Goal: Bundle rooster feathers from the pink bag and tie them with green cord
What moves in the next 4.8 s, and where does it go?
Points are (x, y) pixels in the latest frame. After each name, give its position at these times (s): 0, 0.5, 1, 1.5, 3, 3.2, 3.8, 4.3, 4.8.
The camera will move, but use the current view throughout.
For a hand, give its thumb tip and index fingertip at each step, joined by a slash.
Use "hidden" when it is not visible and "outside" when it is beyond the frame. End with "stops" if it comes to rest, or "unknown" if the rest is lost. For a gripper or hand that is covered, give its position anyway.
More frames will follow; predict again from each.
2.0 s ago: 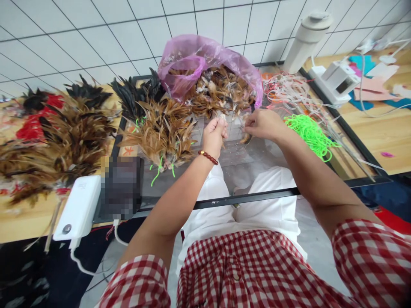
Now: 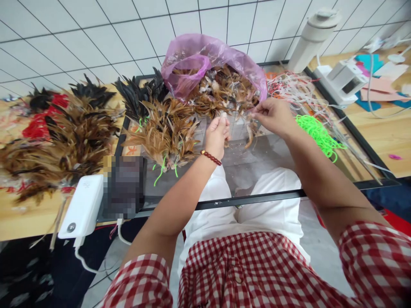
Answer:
small bundle of brown rooster feathers: (223, 121) (220, 120) (227, 122) (234, 122) (213, 121) (215, 121) (223, 120) (228, 121) (230, 121)
single brown feather: (251, 130) (245, 138) (233, 136) hidden hidden hidden hidden hidden hidden
left hand: (225, 110)/(228, 123) (221, 109)/(223, 124) (230, 113)/(231, 120) (238, 114)/(237, 125) (211, 108)/(217, 123) (214, 108)/(219, 123) (224, 111)/(227, 122) (231, 113)/(231, 124) (233, 114)/(231, 127)
right hand: (245, 116)/(252, 117) (238, 133)/(247, 134) (226, 133)/(237, 134) (235, 124)/(233, 117) (236, 131)/(233, 128) (232, 135)/(231, 132) (228, 120)/(232, 128) (225, 117)/(232, 131) (234, 117)/(237, 116)

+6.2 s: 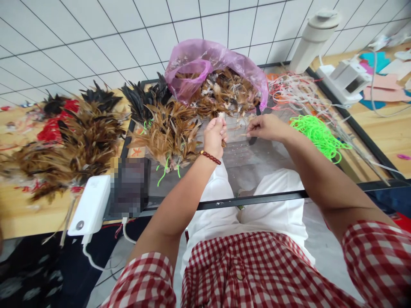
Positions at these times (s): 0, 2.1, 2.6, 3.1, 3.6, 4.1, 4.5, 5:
small bundle of brown rooster feathers: (222, 120) (232, 122) (232, 122) (240, 127) (221, 121) (220, 120) (231, 123) (233, 126)
right hand: (249, 135)/(249, 135) (237, 119)/(233, 112) (235, 126)/(230, 114) (239, 119)/(241, 125) (244, 119)/(239, 119) (234, 120)/(237, 123) (232, 118)/(236, 120) (236, 120)/(236, 123)

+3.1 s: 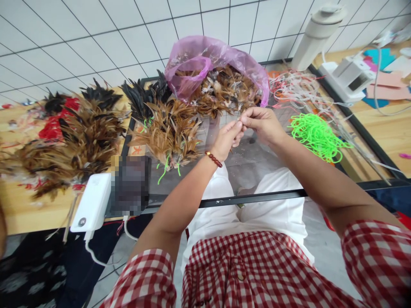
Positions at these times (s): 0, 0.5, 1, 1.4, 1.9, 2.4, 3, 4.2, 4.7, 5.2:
small bundle of brown rooster feathers: (240, 125) (221, 119) (220, 118) (232, 121) (234, 124) (218, 119) (216, 121) (237, 125) (221, 125) (221, 125)
left hand: (245, 116)/(242, 130) (221, 107)/(224, 124) (222, 111)/(224, 124) (235, 113)/(234, 127) (241, 116)/(238, 130) (217, 108)/(222, 125) (212, 107)/(219, 124) (243, 116)/(239, 129) (221, 114)/(224, 126) (219, 116)/(221, 123)
right hand: (239, 117)/(241, 123) (245, 117)/(239, 117) (235, 118)/(238, 121) (232, 116)/(236, 118) (236, 118)/(236, 121) (236, 117)/(237, 117) (251, 123)/(251, 123) (238, 123)/(236, 118) (236, 119)/(237, 116) (230, 122)/(233, 127)

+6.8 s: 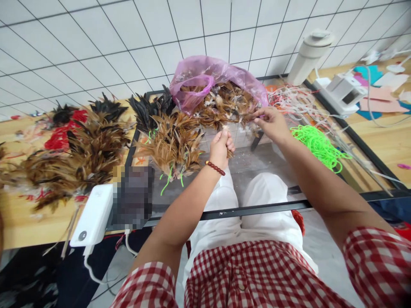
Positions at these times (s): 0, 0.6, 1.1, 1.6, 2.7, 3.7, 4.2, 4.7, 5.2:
small bundle of brown rooster feathers: (227, 138) (228, 139) (233, 136) (236, 135) (231, 135) (236, 137) (238, 142) (241, 143) (243, 137)
left hand: (228, 124)/(229, 137) (230, 126)/(230, 138) (234, 130)/(236, 138) (239, 128)/(237, 140) (234, 124)/(233, 138) (238, 129)/(239, 139) (245, 130)/(241, 142) (249, 130)/(244, 141) (235, 125)/(230, 121)
right hand: (253, 119)/(253, 116) (265, 129)/(260, 131) (240, 138)/(235, 135) (237, 132)/(238, 121) (259, 139)/(256, 137) (238, 133)/(240, 135) (240, 133)/(236, 134) (238, 128)/(243, 133) (248, 118)/(248, 124)

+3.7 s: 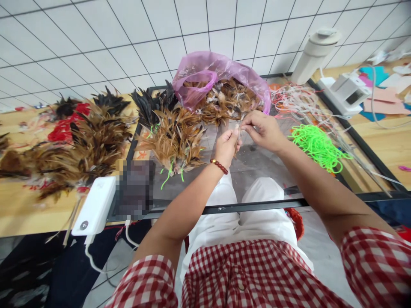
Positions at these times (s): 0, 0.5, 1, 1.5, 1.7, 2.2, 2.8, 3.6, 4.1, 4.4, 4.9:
small bundle of brown rooster feathers: (237, 133) (239, 138) (242, 139) (244, 133) (237, 138) (237, 143) (210, 117) (207, 117) (216, 125) stops
left hand: (240, 126)/(240, 136) (246, 126)/(243, 139) (250, 127)/(246, 138) (237, 121)/(232, 117) (242, 121)/(242, 125) (242, 132)/(242, 136) (209, 110)/(214, 116) (206, 108)/(212, 114) (217, 116)/(221, 124) (215, 119)/(219, 125) (218, 121)/(222, 126)
right hand: (240, 130)/(242, 131) (241, 129)/(238, 130) (240, 123)/(244, 129) (250, 114)/(250, 120) (239, 127)/(239, 130) (239, 128)/(240, 133) (216, 157)/(216, 149) (221, 160)/(215, 143) (265, 114)/(265, 109) (284, 102)/(287, 87) (244, 118)/(244, 122)

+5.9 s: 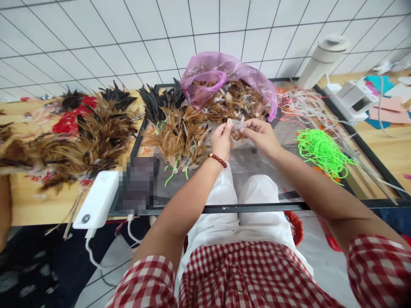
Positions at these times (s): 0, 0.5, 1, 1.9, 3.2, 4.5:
small bundle of brown rooster feathers: (231, 127) (239, 132) (245, 138) (242, 138) (248, 138) (253, 136)
left hand: (233, 121)/(233, 126) (243, 125)/(242, 129) (252, 126)/(249, 136) (248, 125)/(244, 136) (255, 127)/(251, 136) (258, 133)/(255, 142)
right hand: (237, 129)/(242, 130) (236, 134)/(243, 138) (247, 129)/(246, 131) (305, 137)/(301, 138) (332, 124)/(331, 126) (280, 120)/(277, 118)

